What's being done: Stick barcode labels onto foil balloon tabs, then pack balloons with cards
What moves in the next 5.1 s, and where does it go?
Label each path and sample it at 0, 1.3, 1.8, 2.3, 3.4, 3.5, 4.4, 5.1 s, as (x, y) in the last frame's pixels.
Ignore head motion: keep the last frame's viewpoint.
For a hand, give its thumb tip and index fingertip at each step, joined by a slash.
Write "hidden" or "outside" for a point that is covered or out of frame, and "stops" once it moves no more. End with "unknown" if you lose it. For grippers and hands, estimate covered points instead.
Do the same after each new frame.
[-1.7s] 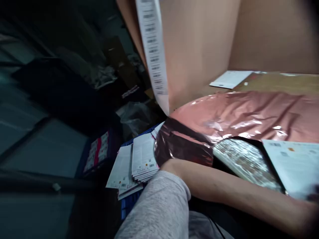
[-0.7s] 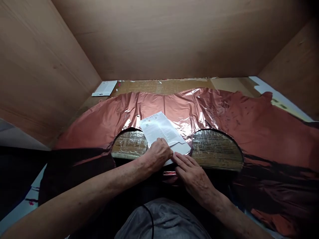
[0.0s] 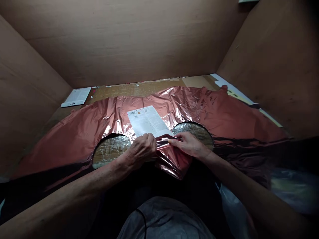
white printed card envelope: (149, 124) hidden hidden (159, 129) (168, 138) (169, 138) (166, 133) (166, 129)
rose-gold foil balloon: (172, 157) (160, 148) (160, 146) hidden hidden hidden hidden hidden
right hand: (170, 140)/(172, 144) (163, 151)/(156, 137) (161, 144)/(156, 140) (161, 161)/(149, 152) (170, 150)/(171, 147) (169, 148)/(171, 147) (182, 158)/(177, 153) (172, 157)/(171, 145)

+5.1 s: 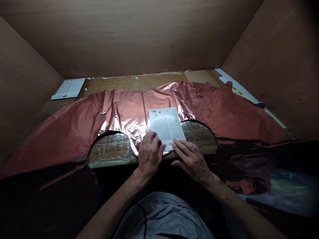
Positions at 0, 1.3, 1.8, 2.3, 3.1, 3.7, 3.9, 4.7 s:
white printed card envelope: (166, 128) (164, 149) (83, 93) (77, 92) (68, 89) stops
rose-gold foil balloon: (142, 108) (142, 108) (142, 108) (142, 108) (132, 129) (140, 119) (151, 117) (158, 107)
left hand: (162, 147)/(161, 148) (154, 162)/(157, 165) (68, 91)/(69, 96) unknown
right hand: (173, 158)/(172, 145) (156, 139)/(154, 128) (171, 146)/(167, 133) unknown

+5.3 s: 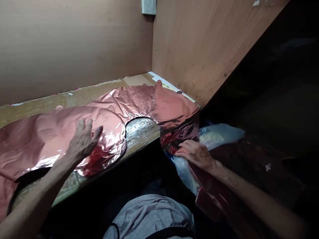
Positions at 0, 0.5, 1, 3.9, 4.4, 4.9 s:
rose-gold foil balloon: (107, 119) (110, 120) (111, 118) (125, 122) (131, 111) (125, 137)
left hand: (102, 126)/(94, 121) (150, 132)/(151, 126) (189, 127)/(184, 129) (97, 118)/(99, 124) (110, 137)/(101, 122) (102, 161)/(114, 151)
right hand: (181, 152)/(181, 150) (180, 146)/(181, 150) (185, 147)/(180, 143) (135, 82)/(138, 88) (160, 101)/(163, 106) (153, 144)/(151, 135)

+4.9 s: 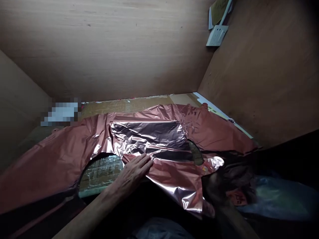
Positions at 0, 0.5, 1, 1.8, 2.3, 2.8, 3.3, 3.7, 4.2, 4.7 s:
rose-gold foil balloon: (159, 149) (152, 141) (150, 136) (148, 128) (157, 135) (164, 164) (158, 151) (156, 144) (162, 154) (167, 146)
left hand: (145, 169)/(155, 163) (152, 148)/(148, 135) (145, 154)/(150, 139) (145, 120)/(139, 121) (158, 125)/(151, 126) (159, 178)/(165, 159) (150, 168)/(153, 158) (167, 177)/(159, 149) (162, 181)/(164, 165) (159, 153)/(157, 154)
right hand: (194, 172)/(193, 161) (182, 147)/(183, 152) unknown

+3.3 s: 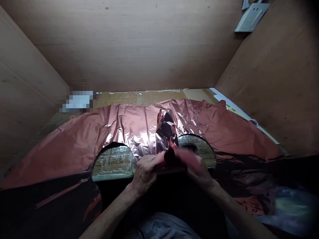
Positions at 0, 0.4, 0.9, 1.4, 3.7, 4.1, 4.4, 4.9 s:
rose-gold foil balloon: (169, 146) (168, 139) (173, 150) (179, 142) hidden (163, 183) (158, 181) (156, 183)
white printed card envelope: hidden hidden hidden hidden outside (122, 157) (143, 143) (145, 143)
left hand: (161, 163)/(164, 152) (176, 173)/(170, 145) (171, 177)/(174, 161) (171, 149)/(167, 149) unknown
right hand: (178, 159)/(175, 160) (175, 154)/(179, 161) (181, 184)/(181, 164) (185, 147)/(185, 151) unknown

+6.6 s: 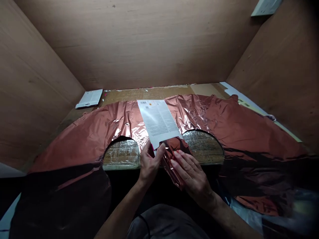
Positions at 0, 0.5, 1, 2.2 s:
rose-gold foil balloon: (174, 158) (166, 150) hidden hidden
white printed card envelope: (159, 121) (151, 126) (162, 129) (176, 145)
left hand: (159, 142)/(160, 141) (138, 131)/(168, 128) (151, 129)/(173, 137) (177, 144)/(175, 132)
right hand: (180, 175)/(173, 163) (171, 162)/(163, 149) unknown

